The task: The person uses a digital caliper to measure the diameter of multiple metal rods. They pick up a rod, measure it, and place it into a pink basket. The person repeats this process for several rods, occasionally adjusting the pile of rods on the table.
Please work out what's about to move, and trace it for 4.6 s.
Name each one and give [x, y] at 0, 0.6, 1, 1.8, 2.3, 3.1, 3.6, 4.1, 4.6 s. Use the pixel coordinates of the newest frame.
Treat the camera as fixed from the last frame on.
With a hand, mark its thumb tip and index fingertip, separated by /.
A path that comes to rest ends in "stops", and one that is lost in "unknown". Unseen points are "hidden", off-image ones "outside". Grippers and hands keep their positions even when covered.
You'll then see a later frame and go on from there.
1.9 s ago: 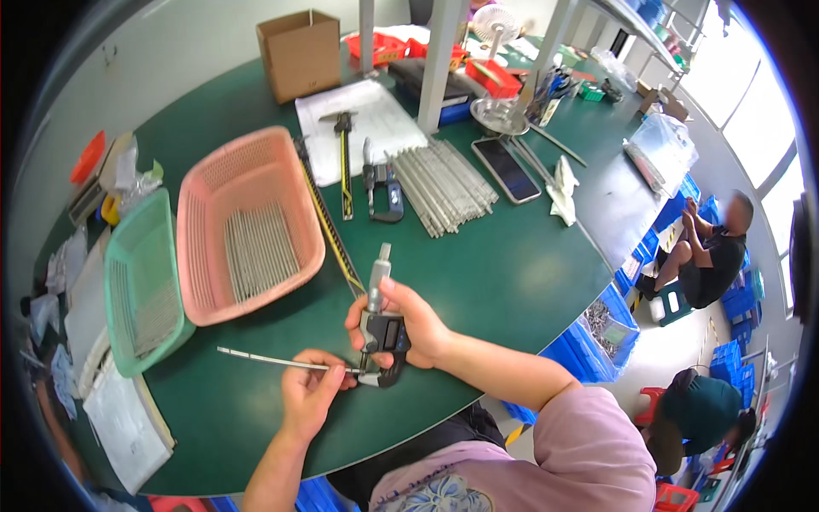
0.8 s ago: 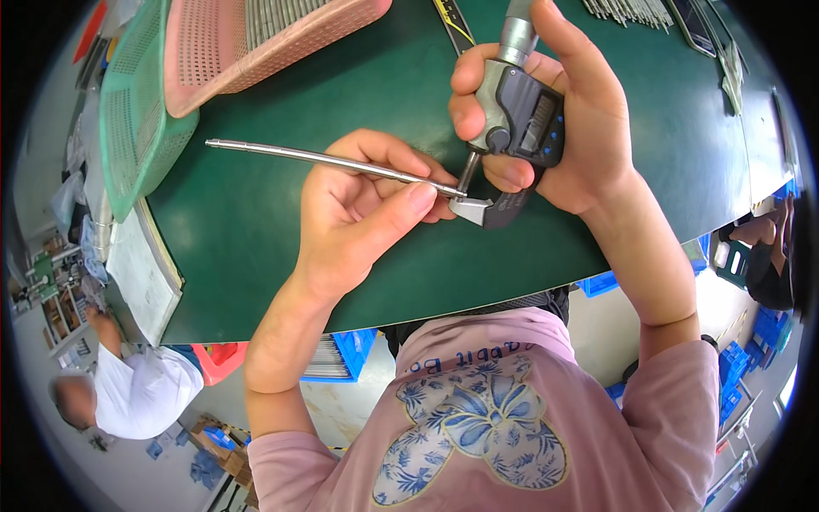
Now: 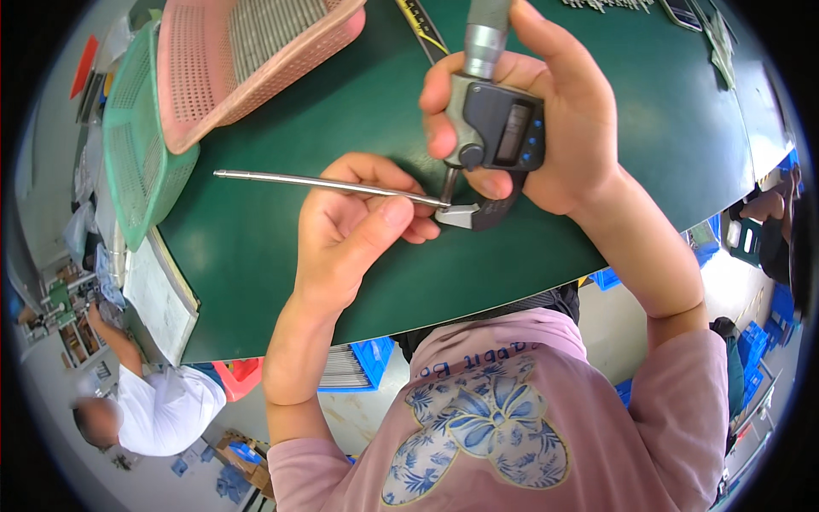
thin steel rod: [333, 184] [329, 197] [330, 200] [322, 193] [323, 191] [323, 198] [322, 206] [322, 210] [323, 216]
left hand: [402, 192]/[401, 179] [408, 210]/[401, 187] [411, 219]/[402, 189] [414, 206]/[399, 190] [415, 202]/[396, 188] [411, 211]/[393, 185] [415, 223]/[398, 192] [409, 219]/[391, 192] [416, 235]/[398, 190]
right hand: [518, 8]/[429, 98] [503, 12]/[427, 92] [495, 21]/[430, 103] [497, 9]/[417, 98] [505, 13]/[422, 89] [504, 6]/[413, 97] [501, 6]/[416, 99] [496, 15]/[417, 108] [502, 8]/[422, 115]

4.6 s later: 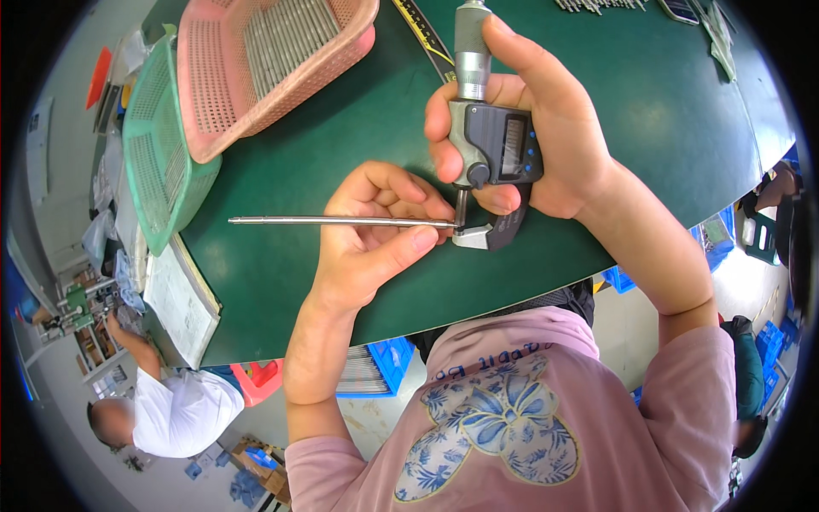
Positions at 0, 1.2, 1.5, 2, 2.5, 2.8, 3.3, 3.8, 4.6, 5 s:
grey digital micrometer: [491, 143] [487, 148] [497, 135] [501, 125] [499, 134] [494, 134] [489, 137] [493, 137] [489, 139] [484, 138]
thin steel rod: [343, 220] [286, 180] [307, 186] [328, 187] [336, 188] [335, 191] [336, 188] [335, 201] stops
left hand: [430, 237]/[412, 194] [351, 240]/[329, 130] [364, 170]/[379, 158] [400, 191]/[409, 181] [415, 201]/[420, 189] [414, 203]/[417, 189] [419, 202]/[410, 192] [424, 221]/[414, 193] [436, 227]/[425, 202] [434, 224]/[421, 204]
right hand: [499, 19]/[431, 124] [489, 85]/[421, 130] [517, 31]/[437, 111] [526, 24]/[453, 94] [514, 16]/[449, 115] [529, 15]/[442, 115] [518, 20]/[437, 121] [510, 32]/[440, 112] [508, 23]/[433, 120] [502, 30]/[430, 115]

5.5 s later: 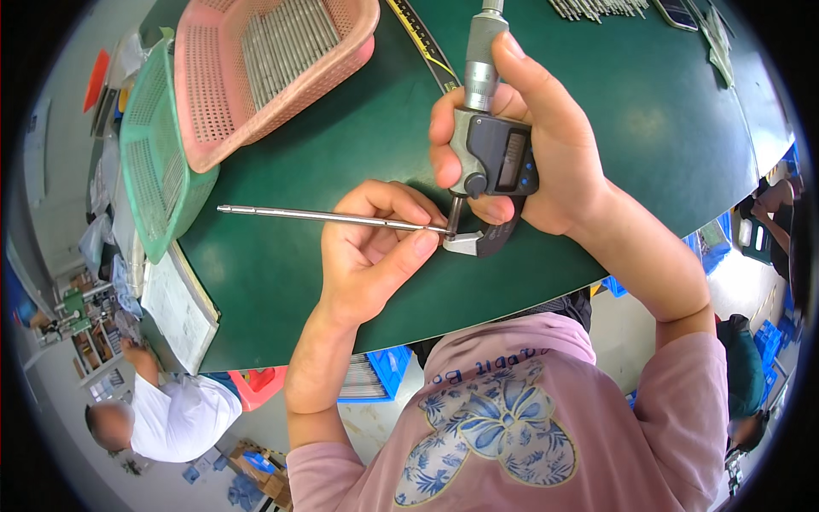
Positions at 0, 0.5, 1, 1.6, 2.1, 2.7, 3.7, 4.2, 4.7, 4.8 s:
grey digital micrometer: [491, 155] [490, 154] [472, 182] [496, 143] [604, 15] [624, 26] [505, 80] [488, 89] [461, 138] [480, 136]
thin steel rod: [337, 218] [337, 213] [313, 211] [321, 26] outside outside hidden hidden hidden hidden
thin steel rod: hidden hidden hidden hidden hidden hidden hidden hidden [271, 158] [285, 167]
left hand: [432, 238]/[419, 216] [427, 231]/[417, 213] [394, 219]/[391, 217] [438, 96]/[417, 71] [403, 174]/[408, 162] [410, 191]/[414, 183] [253, 87]/[254, 100] [192, 59]/[207, 66] [283, 135]/[311, 125] [319, 142]/[335, 129]
right hand: [508, 32]/[439, 137] [510, 33]/[438, 136] [451, 123]/[423, 185] [470, 136]/[459, 109] outside outside [480, 71]/[465, 73] [468, 59]/[460, 75] [426, 174]/[434, 160] [431, 172]/[439, 158]

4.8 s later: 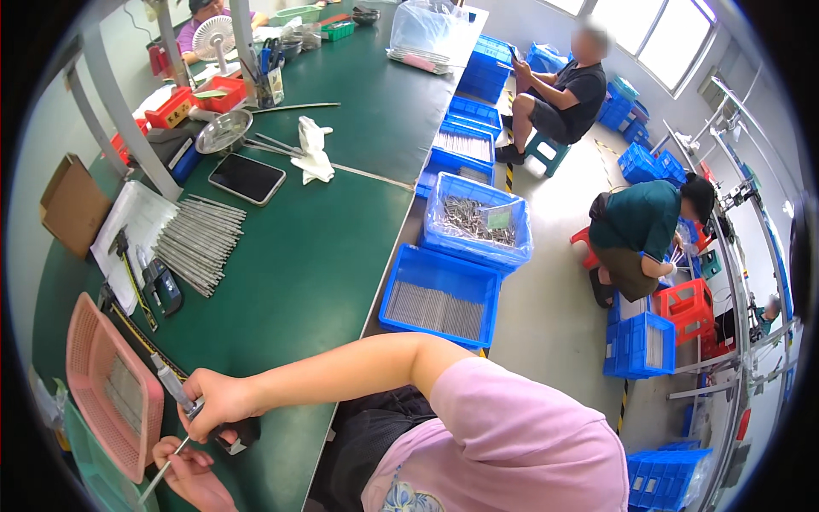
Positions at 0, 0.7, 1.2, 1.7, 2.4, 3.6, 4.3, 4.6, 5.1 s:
grey digital micrometer: [205, 412] [205, 398] [208, 401] [207, 406] [207, 408] [216, 435] [226, 301] [225, 247] [258, 217]
thin steel rod: [164, 468] [188, 477] [195, 475] [196, 475] [198, 474] [193, 477] [164, 300] [183, 228] [203, 210]
left hand: [167, 451]/[170, 441] [195, 458]/[202, 452] [211, 457]/[218, 452] [214, 460]/[220, 454] [216, 460]/[220, 454] [201, 465]/[215, 467] [202, 422]/[202, 413] [203, 336]/[193, 326] [211, 257]/[179, 265]
right hand: [198, 442]/[199, 433] [173, 342]/[184, 405] [176, 348]/[188, 411] [173, 348]/[190, 417] [171, 347]/[190, 417] [201, 447]/[217, 455] [210, 313]/[208, 303] [207, 257]/[212, 249] [233, 203]/[235, 204]

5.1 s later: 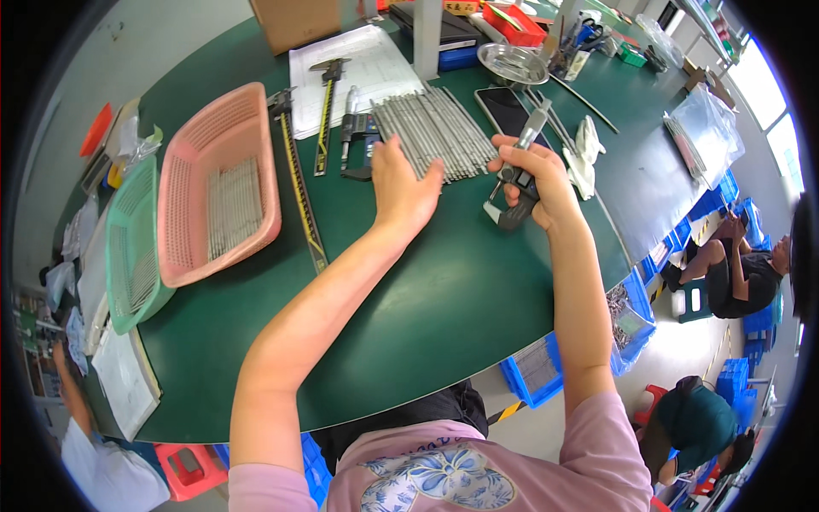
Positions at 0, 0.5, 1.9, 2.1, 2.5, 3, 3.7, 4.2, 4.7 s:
grey digital micrometer: [517, 177] [531, 181] [513, 186] [516, 186] [509, 192] [511, 188] [507, 189] [506, 184] [512, 179]
thin steel rod: [471, 122] [474, 120] [487, 121] [495, 130] stops
pile of steel rods: [433, 132] [435, 130] [463, 122] [455, 131] [444, 136] [448, 133] [455, 131] [454, 128] [450, 127]
left hand: [438, 164]/[395, 140] [448, 154]/[404, 134] [458, 141]/[424, 115] [431, 149]/[412, 123] [373, 154]/[352, 123] [453, 155]/[396, 126] [427, 142]/[396, 132] [407, 137]/[394, 130] [410, 125]/[399, 127]

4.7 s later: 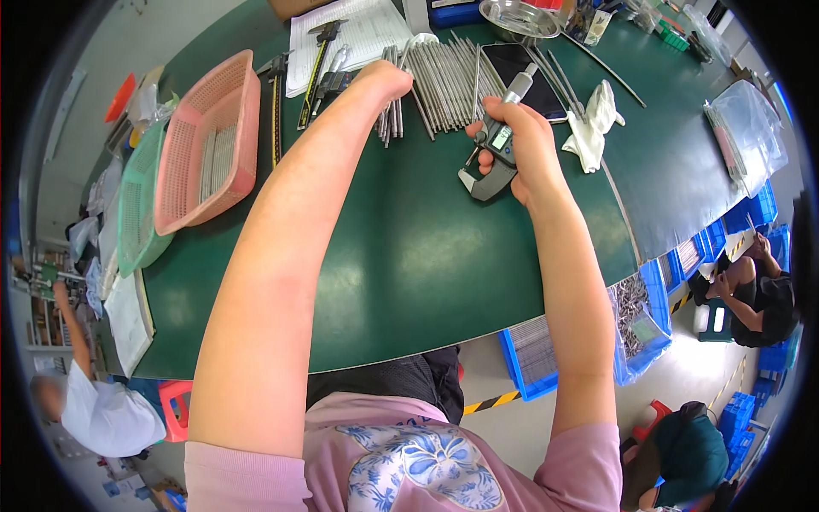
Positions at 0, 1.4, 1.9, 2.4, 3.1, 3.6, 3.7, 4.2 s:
grey digital micrometer: [498, 141] [500, 143] [514, 143] [504, 140] [520, 126] [516, 84] [511, 81] [546, 96]
thin steel rod: [476, 84] [475, 84] hidden hidden [487, 67] hidden hidden hidden
pile of steel rods: [443, 84] [447, 86] [466, 89] [466, 88] [460, 77] stops
left hand: [403, 83]/[394, 85] [387, 87]/[379, 88] [465, 62]/[455, 60] [479, 67]/[458, 62] [477, 89]/[436, 57] [513, 136]/[493, 77] [514, 135]/[494, 79] [513, 131]/[494, 72]
right hand: [495, 106]/[486, 107] [484, 115]/[484, 120] [499, 109]/[501, 104] [491, 110]/[493, 107] [496, 105]/[498, 104] [494, 70]/[499, 79] [490, 68]/[498, 79] [528, 66]/[522, 76]

